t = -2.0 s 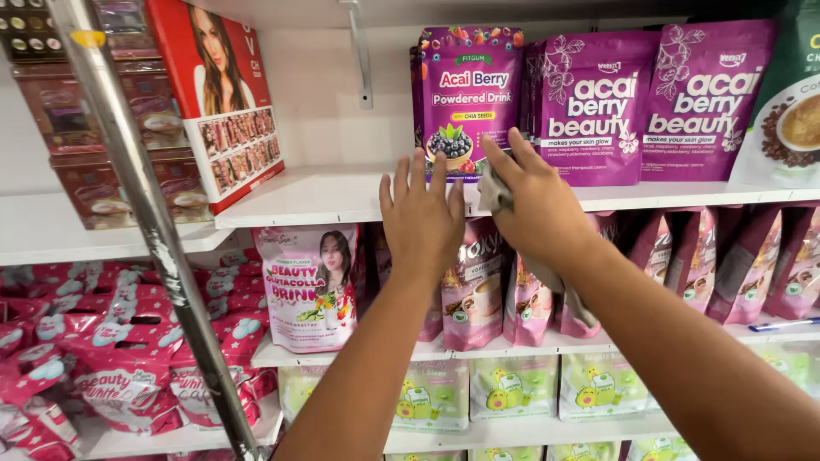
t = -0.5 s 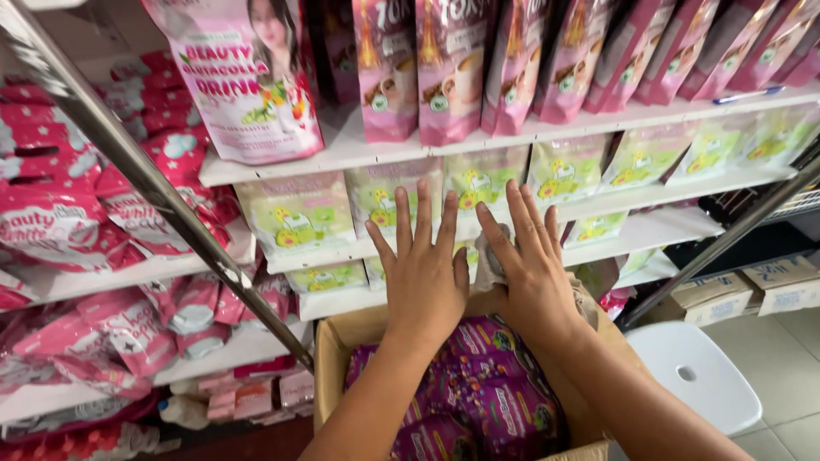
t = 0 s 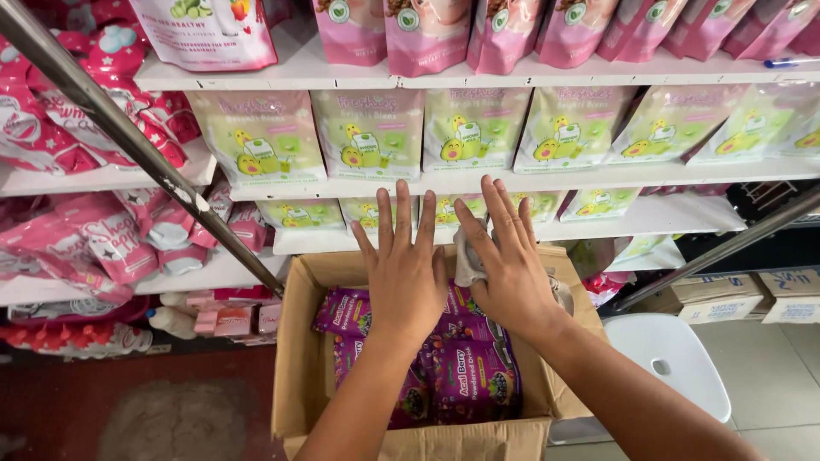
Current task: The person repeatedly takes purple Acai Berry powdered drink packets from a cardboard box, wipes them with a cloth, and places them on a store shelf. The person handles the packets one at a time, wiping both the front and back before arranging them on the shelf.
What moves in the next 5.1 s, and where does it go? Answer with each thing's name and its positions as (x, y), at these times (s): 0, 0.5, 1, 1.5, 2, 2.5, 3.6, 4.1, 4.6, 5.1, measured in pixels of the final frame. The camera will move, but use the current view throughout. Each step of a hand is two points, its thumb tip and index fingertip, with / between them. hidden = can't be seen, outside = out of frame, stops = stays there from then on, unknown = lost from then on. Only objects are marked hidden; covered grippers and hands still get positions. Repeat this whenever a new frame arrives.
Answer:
grey wiping cloth: (471, 260) (446, 284) (359, 305) (357, 315) (367, 326) (370, 331) (400, 347) (435, 335) (493, 301) (449, 271)
purple Acai Berry packet: (348, 312) (348, 312) (348, 312) (348, 312) (348, 312) (349, 310) (341, 299) (346, 289) (429, 271) (300, 184)
left hand: (434, 258)/(427, 193) (407, 273)/(387, 216) (325, 304)/(295, 251) (340, 301)/(314, 273) (341, 304)/(328, 276) (355, 315)/(325, 295) (320, 281)/(319, 278) (353, 254)/(357, 243) (398, 200)/(393, 164) (326, 189)/(346, 179)
right hand: (485, 271)/(456, 204) (457, 294)/(433, 229) (366, 318)/(348, 264) (361, 323)/(351, 282) (374, 330)/(364, 294) (376, 334)/(365, 300) (389, 315)/(395, 298) (423, 307)/(415, 280) (476, 269)/(463, 237) (443, 225)/(431, 193)

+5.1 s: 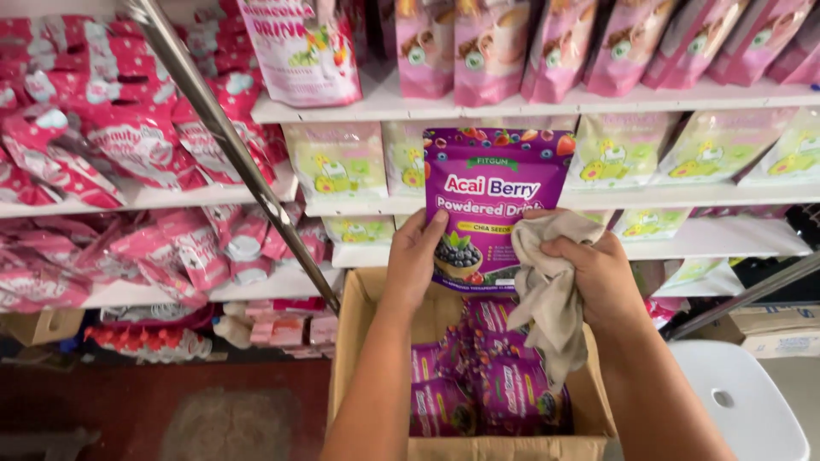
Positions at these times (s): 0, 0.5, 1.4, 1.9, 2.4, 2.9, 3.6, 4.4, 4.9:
grey wiping cloth: (551, 284) (521, 212) (622, 141) (662, 109) (567, 186) (525, 175) (629, 203) (626, 55) (519, 169)
purple Acai Berry packet: (493, 209) (397, 171) (521, 191) (531, 196) (547, 180) (589, 105) (585, 162) (607, 192) (575, 113)
left hand: (441, 214)/(452, 206) (384, 185)/(410, 185) (450, 188)/(471, 195) (438, 193)/(455, 208) (458, 175)/(480, 169) (503, 161)/(520, 142) (485, 136)/(480, 127) (508, 172)/(532, 167) (468, 160)/(492, 142)
right hand: (545, 246)/(534, 219) (542, 177)/(579, 141) (627, 128)/(691, 95) (668, 114)/(682, 77) (548, 214)/(552, 169) (522, 198)/(528, 156) (601, 155)/(615, 114) (626, 96)/(630, 31) (550, 207)/(531, 157)

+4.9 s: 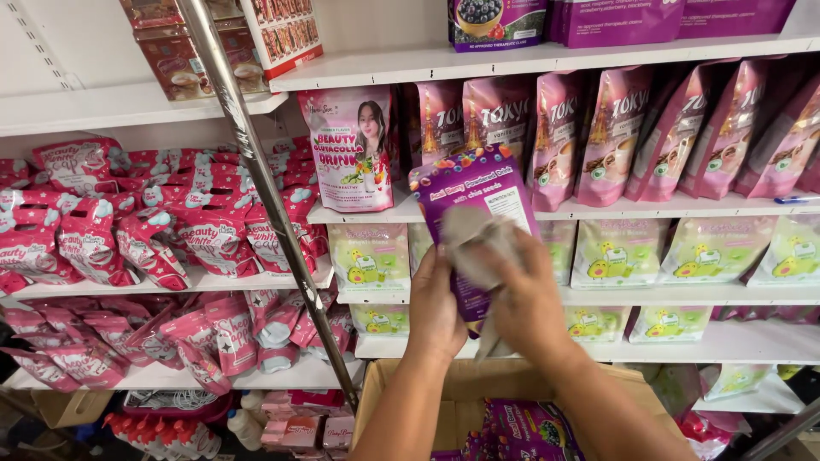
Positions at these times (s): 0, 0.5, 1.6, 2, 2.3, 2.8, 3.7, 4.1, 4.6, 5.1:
grey wiping cloth: (479, 256) (469, 273) (554, 277) (585, 279) (609, 223) (601, 85) (515, 48) (515, 58) (516, 49) (512, 42)
purple Acai Berry packet: (477, 211) (483, 211) (564, 198) (562, 192) (547, 170) (505, 6) outside outside stops
left hand: (440, 249)/(459, 237) (462, 248)/(476, 234) (572, 248)/(574, 207) (520, 226)/(490, 187) (509, 210)/(488, 191) (484, 66)/(451, 48) (482, 26)/outside (483, 43)/(440, 1) (482, 43)/(437, 8) (484, 49)/outside
right hand: (508, 288)/(485, 247) (504, 308)/(484, 259) (563, 237)/(559, 205) (596, 195)/(582, 184) (604, 160)/(607, 166) (599, 64)/(630, 30) (510, 40)/outside (506, 47)/outside (506, 49)/(534, 1) (503, 49)/outside

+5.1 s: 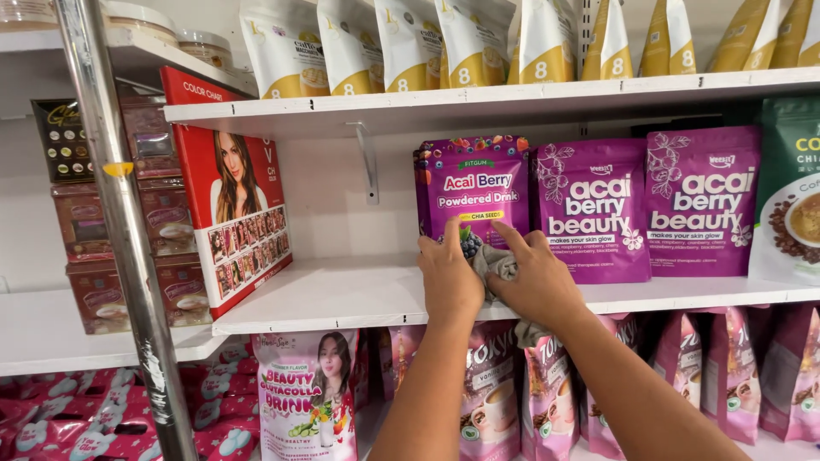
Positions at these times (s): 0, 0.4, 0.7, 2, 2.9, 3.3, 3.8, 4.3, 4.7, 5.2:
grey wiping cloth: (500, 271) (501, 273) (502, 274) (510, 398) (542, 386) (506, 329) (502, 317) (503, 323) (513, 339) outside
purple Acai Berry packet: (477, 199) (477, 200) (478, 198) (494, 234) (494, 234) (486, 227) (488, 217) (485, 214) (492, 230) (475, 234)
left hand: (468, 275)/(456, 219) (470, 276)/(460, 221) (466, 261)/(460, 220) (490, 384)/(487, 308) (492, 411)/(463, 329) (473, 329)/(455, 289) (474, 302)/(454, 271) (469, 295)/(449, 267) (470, 315)/(445, 267) (442, 459)/(407, 392)
right hand: (490, 279)/(499, 221) (489, 282)/(485, 238) (486, 280)/(487, 248) (488, 411)/(507, 326) (536, 426)/(557, 313) (497, 335)/(503, 279) (497, 319)/(507, 280) (496, 322)/(499, 283) (523, 351)/(509, 280) outside/(485, 419)

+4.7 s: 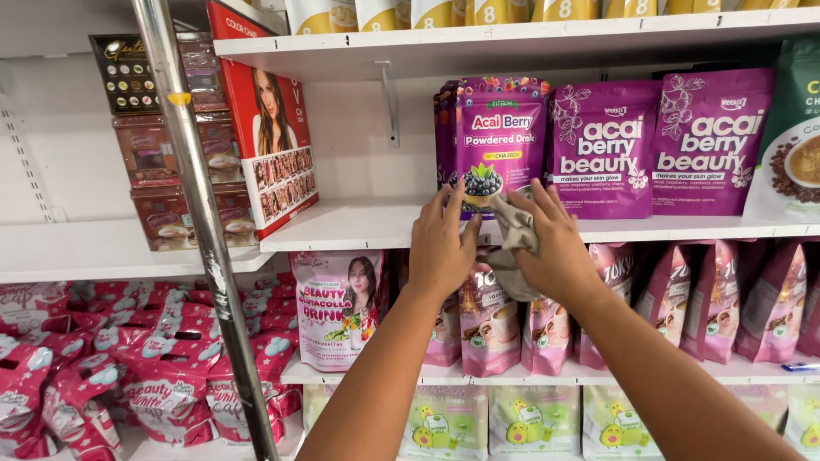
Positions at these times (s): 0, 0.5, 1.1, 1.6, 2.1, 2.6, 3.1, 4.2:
grey wiping cloth: (511, 241) (496, 324) (459, 404) (468, 458) outside outside outside outside
left hand: (477, 220)/(459, 182) (451, 315)/(426, 268) (420, 408)/(401, 338) outside/(413, 387) outside/(441, 443) outside outside outside
right hand: (519, 250)/(511, 192) (505, 353)/(485, 283) (470, 451)/(448, 363) outside/(455, 418) outside outside outside outside

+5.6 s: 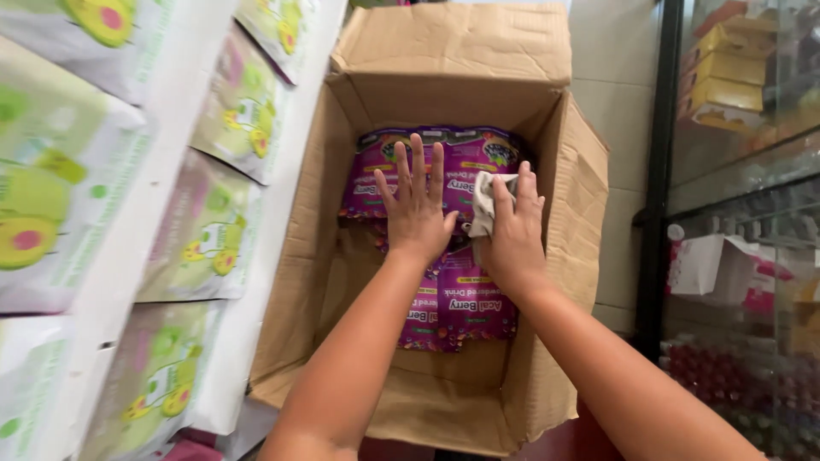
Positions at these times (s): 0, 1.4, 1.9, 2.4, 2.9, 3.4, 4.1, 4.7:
grey wiping cloth: (488, 202) (485, 256) (424, 319) (398, 271) (451, 200) (383, 381) (166, 318) (233, 159)
purple Acai Berry packet: (429, 177) (391, 234) (329, 313) (325, 254) (349, 280) (276, 402) outside (285, 410)
left hand: (460, 213)/(436, 145) (374, 219)/(377, 219) (313, 229)/(305, 246) (247, 294)/(286, 254) (303, 346)/(316, 293) outside/(262, 402) outside outside/(241, 416)
right hand: (479, 227)/(498, 177) (484, 253)/(496, 225) (425, 321)/(410, 274) (403, 244)/(381, 214) (464, 170)/(441, 117) (365, 361)/(284, 350) unknown

